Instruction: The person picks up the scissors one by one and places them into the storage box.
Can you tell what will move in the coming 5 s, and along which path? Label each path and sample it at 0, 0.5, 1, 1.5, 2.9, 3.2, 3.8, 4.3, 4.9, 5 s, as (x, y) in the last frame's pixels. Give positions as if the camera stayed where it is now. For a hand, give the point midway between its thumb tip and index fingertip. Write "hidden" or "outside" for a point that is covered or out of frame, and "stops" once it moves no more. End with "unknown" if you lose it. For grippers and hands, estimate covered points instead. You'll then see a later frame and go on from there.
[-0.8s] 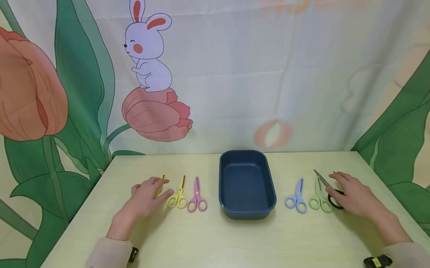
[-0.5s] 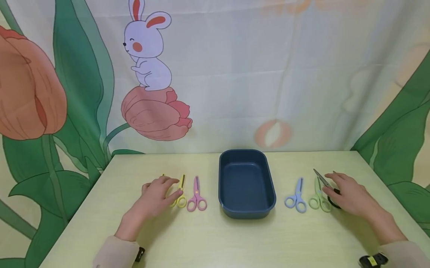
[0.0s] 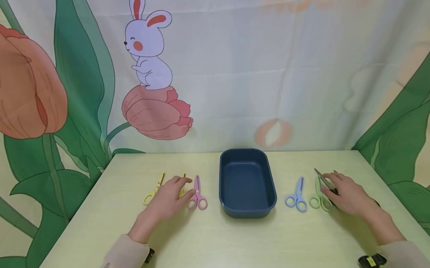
black-handled scissors: hidden hidden hidden (350, 185) (353, 189) (353, 190) (358, 189) (362, 189) (347, 177) (342, 175)
left hand: (191, 180) (202, 179) (210, 179) (211, 177) (215, 181) stops
right hand: (304, 176) (303, 176) (306, 178) (313, 179) (332, 192) (334, 193) unknown

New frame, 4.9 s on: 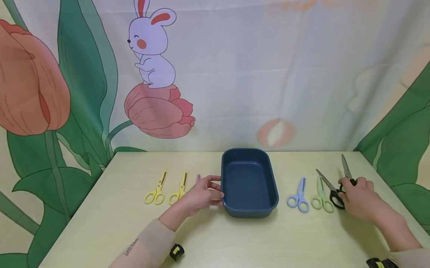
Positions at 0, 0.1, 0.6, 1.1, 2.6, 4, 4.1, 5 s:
black-handled scissors: (349, 178) (344, 176) (326, 169) (311, 167) (268, 166) (252, 181) (252, 181) (251, 184)
right hand: (321, 181) (318, 180) (300, 174) (288, 171) (252, 173) (236, 186) (237, 187) (234, 182)

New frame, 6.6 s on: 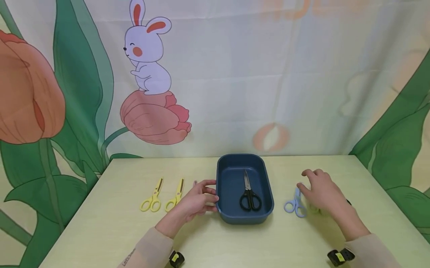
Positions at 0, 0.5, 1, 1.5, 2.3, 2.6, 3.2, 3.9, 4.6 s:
black-handled scissors: (330, 194) (330, 194) (330, 193) (329, 193) (328, 189) (328, 190) (329, 190) (332, 183) (315, 176)
right hand: (285, 175) (305, 179) (315, 183) (313, 190) (308, 187) (308, 190) (307, 190) (304, 184) (291, 180)

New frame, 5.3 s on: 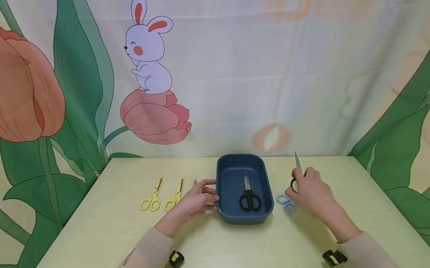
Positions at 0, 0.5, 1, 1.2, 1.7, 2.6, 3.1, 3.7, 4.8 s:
black-handled scissors: (300, 173) (288, 172) (273, 170) (265, 170) (250, 176) (238, 186) (234, 191) stops
right hand: (279, 178) (270, 178) (256, 177) (249, 177) (235, 182) (223, 186) (219, 188) (219, 189) (232, 183)

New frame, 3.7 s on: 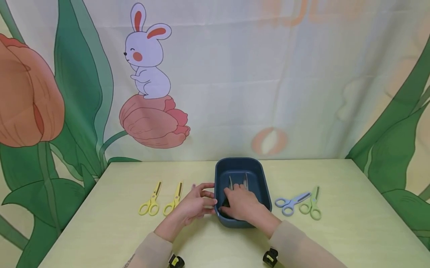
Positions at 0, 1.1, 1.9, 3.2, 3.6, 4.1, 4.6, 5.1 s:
light green scissors: (313, 203) (313, 203) (313, 203) hidden (314, 202) (312, 193) (313, 192) (316, 189)
right hand: (217, 193) (230, 186) (255, 174) (286, 190) (290, 193) (291, 192) stops

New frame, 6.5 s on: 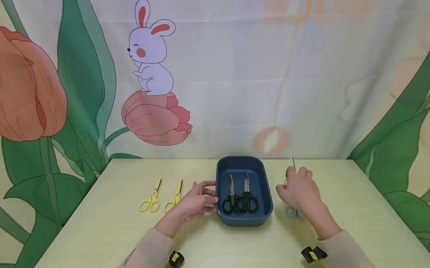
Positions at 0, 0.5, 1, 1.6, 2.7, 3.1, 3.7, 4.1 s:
light green scissors: (294, 173) (281, 172) (266, 172) (258, 177) (249, 186) (249, 190) stops
right hand: (274, 177) (262, 177) (252, 180) (244, 183) (235, 189) stops

